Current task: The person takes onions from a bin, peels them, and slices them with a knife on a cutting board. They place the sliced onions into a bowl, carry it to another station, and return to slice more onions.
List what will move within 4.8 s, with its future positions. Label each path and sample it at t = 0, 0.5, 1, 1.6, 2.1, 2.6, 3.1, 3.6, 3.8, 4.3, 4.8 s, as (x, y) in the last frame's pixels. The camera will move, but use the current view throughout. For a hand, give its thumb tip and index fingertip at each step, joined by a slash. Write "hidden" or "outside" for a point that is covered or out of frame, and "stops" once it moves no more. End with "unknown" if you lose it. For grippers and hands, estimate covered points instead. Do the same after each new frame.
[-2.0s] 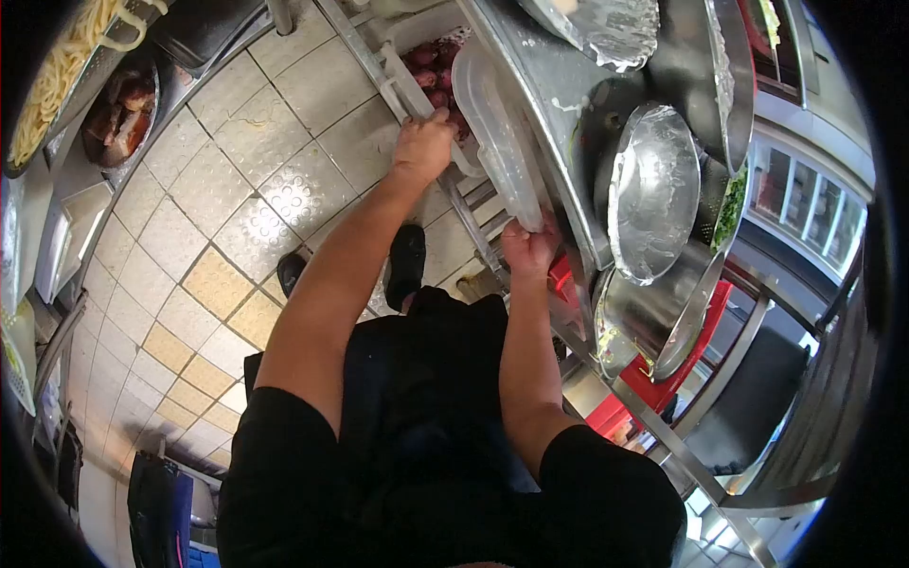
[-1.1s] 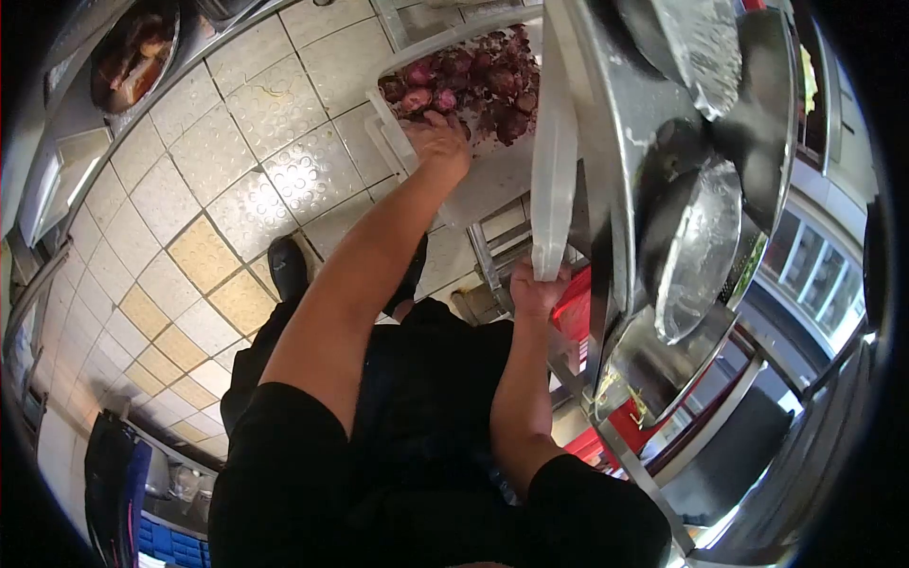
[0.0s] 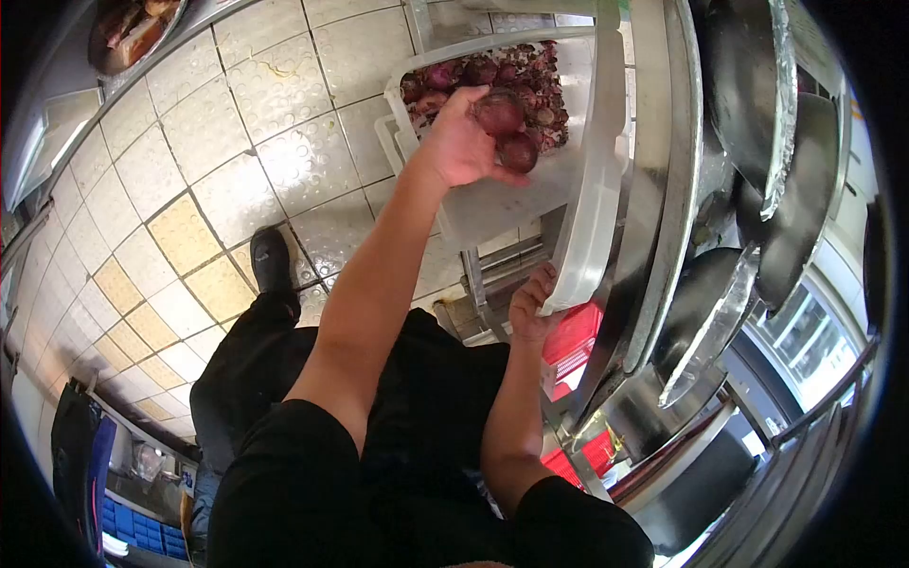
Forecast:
translucent plastic lid: (596, 177) (527, 165) (495, 170) (503, 126) stops
red onion: (498, 112) (411, 133) (214, 294) (195, 407) (120, 541) hidden hidden hidden hidden hidden hidden
red onion: (517, 152) (428, 176) (239, 343) (223, 487) hidden hidden hidden hidden hidden hidden hidden
left hand: (480, 85)/(525, 110) (377, 105)/(432, 112) (169, 307)/(231, 275) (153, 432)/(197, 430) unknown
right hand: (573, 292)/(552, 272) (539, 287)/(530, 266) (495, 273)/(500, 266) (467, 241)/(463, 242) outside/(148, 544) unknown

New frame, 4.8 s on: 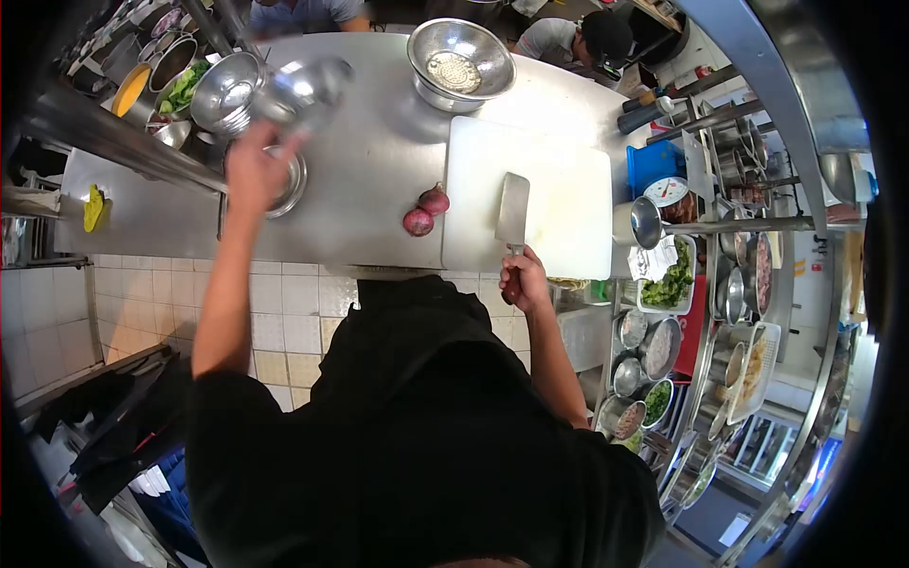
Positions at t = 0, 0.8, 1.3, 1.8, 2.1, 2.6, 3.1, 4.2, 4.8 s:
red onion: (433, 200) (433, 188) (373, 204) (338, 205) (336, 214) (336, 198) (332, 196) stops
cleaver with red-brown handle: (513, 220) (516, 239) (411, 193) (354, 223) (330, 202) (370, 166) (386, 159) (339, 192) (332, 180)
small steel bowl: (303, 94) (354, 169) stops
left hand: (302, 136)/(280, 131) (447, 208)/(435, 195) (386, 215)/(376, 181) (348, 220)/(344, 199) (348, 226)/(344, 202) (346, 216)/(338, 181) (326, 200)/(329, 178) (331, 190)/(332, 173) (340, 197)/(333, 171)
right hand: (510, 253)/(513, 250) (505, 267)/(508, 273) (430, 226)/(429, 214) (379, 249)/(382, 221) (355, 232)/(365, 209) (385, 173)/(372, 221) (402, 155)/(396, 205) (362, 220)/(370, 202) (344, 197)/(353, 186)

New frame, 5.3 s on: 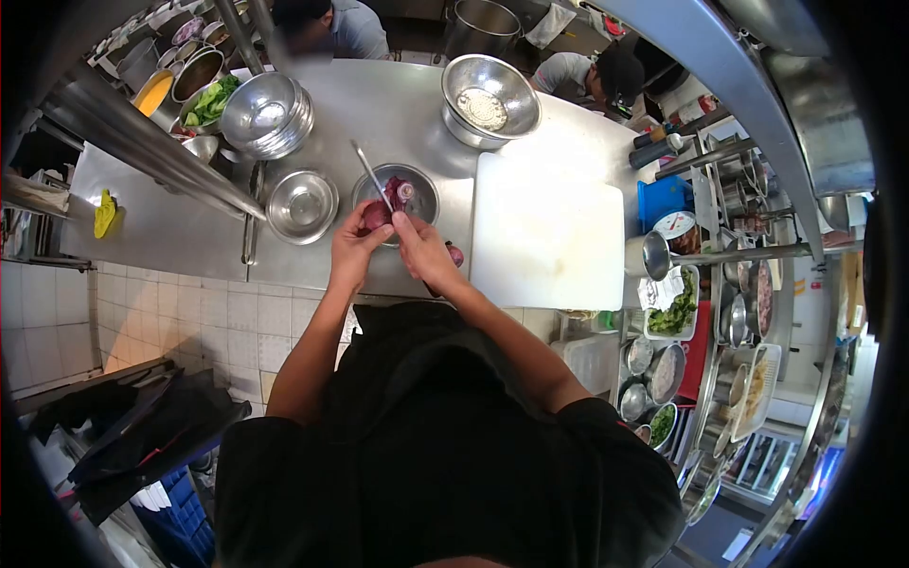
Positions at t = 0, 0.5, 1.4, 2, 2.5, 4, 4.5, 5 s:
red onion: (375, 216) (377, 219) (364, 214) (381, 226) (381, 227) (373, 222) (374, 237) (379, 229)
cleaver with red-brown handle: (378, 185) (385, 183) (412, 195) (371, 207) (381, 206) (367, 233) (386, 214) (373, 238)
left hand: (389, 228)/(377, 201) (393, 232)/(379, 201) (348, 210)/(362, 202) (368, 215)/(387, 213) (372, 224)/(385, 223) (383, 238)/(381, 213) (380, 249)/(384, 218) (382, 240)/(378, 220)
right hand: (396, 219)/(389, 228) (409, 207)/(398, 238) (426, 199)/(417, 238) (399, 235)/(405, 205) (407, 229)/(401, 215) (399, 256)/(398, 224) (412, 237)/(408, 220) (401, 261)/(397, 226)

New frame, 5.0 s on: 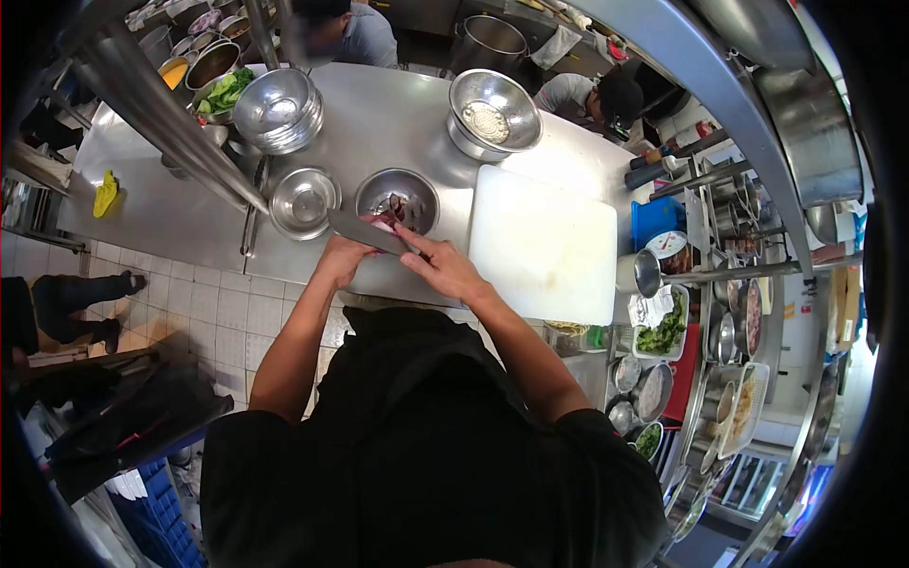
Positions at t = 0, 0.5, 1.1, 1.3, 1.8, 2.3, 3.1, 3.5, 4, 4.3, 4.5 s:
red onion: (381, 229) (375, 230) (381, 222) (379, 229) (362, 224) (400, 231) (520, 278) stops
cleaver with red-brown handle: (375, 236) (416, 197) (373, 223) (387, 210) (404, 202) (447, 222) (548, 292) (537, 284) (546, 294) (538, 281) (524, 270)
left hand: (383, 239)/(380, 220) (378, 247)/(379, 212) (390, 238)/(388, 215) (386, 243)/(385, 216) (362, 238)/(356, 207) (408, 254)/(401, 213) (517, 286)/(533, 262) (524, 286)/(527, 272) stops
right hand: (402, 259)/(399, 226) (436, 218)/(430, 249) (402, 247)/(401, 222) (412, 231)/(405, 243) (410, 230)/(415, 210) (452, 257)/(455, 264) (552, 325)/(555, 325) (543, 317)/(546, 315) (554, 328)/(555, 330) (544, 318)/(544, 318) (529, 308)/(531, 308)

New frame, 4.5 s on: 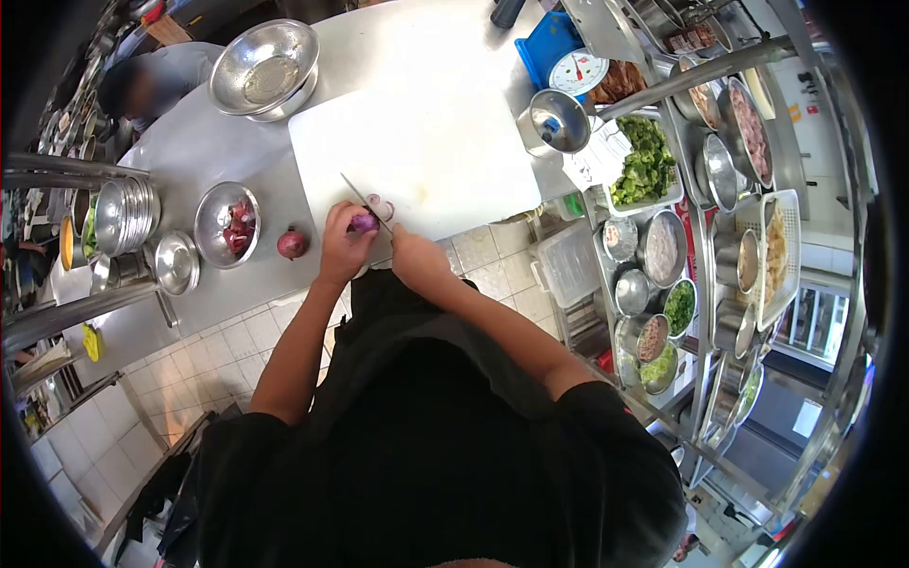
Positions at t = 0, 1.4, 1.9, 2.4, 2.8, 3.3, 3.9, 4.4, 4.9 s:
red onion: (362, 223) (347, 233) (344, 241) (366, 230) (362, 230) (359, 232) (364, 233) stops
cleaver with red-brown handle: (369, 206) (358, 232) (357, 218) (392, 218) (381, 228) (379, 236) (388, 204) (445, 192) (438, 239)
left hand: (372, 231)/(365, 214) (352, 244)/(342, 229) (357, 245)/(339, 232) (373, 237)/(362, 214) (368, 242)/(356, 223) (366, 238)/(359, 223) (357, 238)/(366, 205) (386, 238)/(382, 218) (369, 244)/(368, 220)
right hand: (396, 244)/(402, 242) (404, 273)/(406, 266) (384, 247)/(394, 241) (413, 251)/(424, 249) (410, 262)/(420, 259) (406, 271)/(417, 268) (410, 242)/(423, 241) (452, 228)/(464, 225) (454, 277)/(465, 277)

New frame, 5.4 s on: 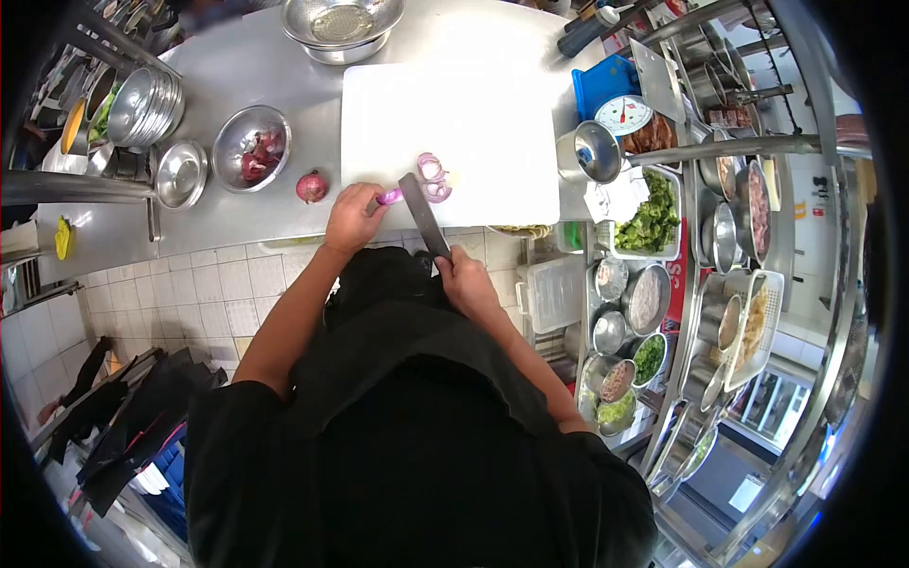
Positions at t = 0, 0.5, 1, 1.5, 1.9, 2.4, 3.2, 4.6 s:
red onion: (389, 197) (387, 197) (389, 198) (397, 173) (384, 176) stops
cleaver with red-brown handle: (426, 222) (417, 215) (406, 218) (487, 233) (480, 242) (458, 238) (446, 229) (467, 216)
left hand: (385, 206)/(382, 192) (386, 205)/(382, 194) (386, 206)/(381, 197) (402, 180)/(395, 166) (437, 202)/(432, 188) (416, 210)/(413, 200) (414, 203)/(409, 194) (426, 205)/(419, 191)
right hand: (439, 259)/(450, 262) (432, 255)/(441, 256) (426, 256)/(433, 254) (493, 271)/(501, 274) (486, 276)/(494, 280) (470, 277)/(482, 279) (465, 265)/(475, 266) (479, 255)/(488, 257)

